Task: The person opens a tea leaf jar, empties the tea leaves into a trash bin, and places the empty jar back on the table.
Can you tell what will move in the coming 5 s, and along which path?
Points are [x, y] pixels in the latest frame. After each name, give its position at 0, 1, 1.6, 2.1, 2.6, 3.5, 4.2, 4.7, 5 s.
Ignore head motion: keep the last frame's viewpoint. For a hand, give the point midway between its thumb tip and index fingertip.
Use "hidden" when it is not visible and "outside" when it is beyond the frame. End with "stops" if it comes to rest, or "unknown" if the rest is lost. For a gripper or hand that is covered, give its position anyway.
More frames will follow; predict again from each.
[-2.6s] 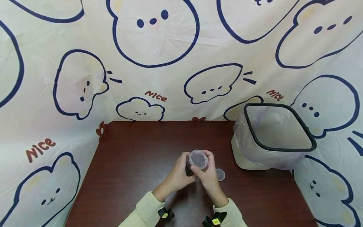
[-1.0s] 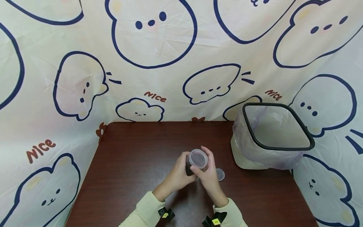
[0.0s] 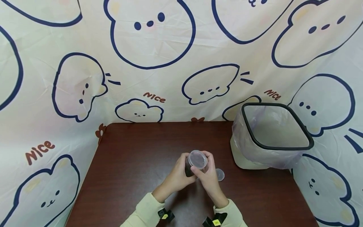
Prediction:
large clear round jar lid: [198, 160] [199, 160] [198, 160] [198, 159] [198, 160] [199, 159] [203, 156] [208, 155] [210, 156]
right hand: [192, 159] [192, 159] [193, 157] [193, 158] [193, 160] [194, 158] [199, 154] [206, 152] [206, 154]

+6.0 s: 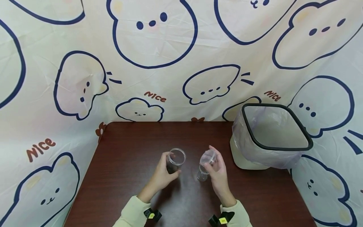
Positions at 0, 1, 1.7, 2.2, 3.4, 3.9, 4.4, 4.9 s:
clear tea leaf jar: [175, 161] [162, 155] stops
large clear round jar lid: [208, 158] [190, 167] [180, 171] [179, 174] [180, 177] stops
left hand: [173, 163] [161, 157] stops
right hand: [203, 155] [183, 165] [174, 171] [173, 173] [174, 176] [175, 176] [174, 176] [173, 173]

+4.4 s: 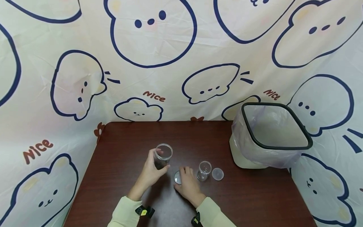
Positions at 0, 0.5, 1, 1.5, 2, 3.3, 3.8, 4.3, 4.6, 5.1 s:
right hand: [173, 176] [173, 173] [176, 168] [185, 161] [196, 155] [252, 138] [280, 136] [295, 136] [299, 138] [306, 138]

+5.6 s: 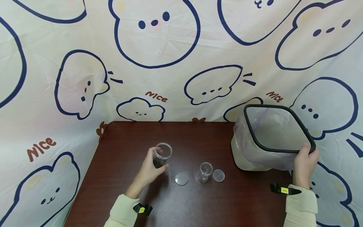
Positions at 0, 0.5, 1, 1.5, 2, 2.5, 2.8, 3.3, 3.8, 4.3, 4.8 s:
clear tea leaf jar: [162, 155] [163, 152] [167, 147] [173, 141] [181, 134] [191, 128] [200, 124] [214, 119] [230, 114] [241, 114] [252, 113]
left hand: [160, 157] [162, 154] [165, 150] [171, 144] [177, 137] [186, 130] [195, 126] [208, 120] [224, 116] [235, 115] [245, 113]

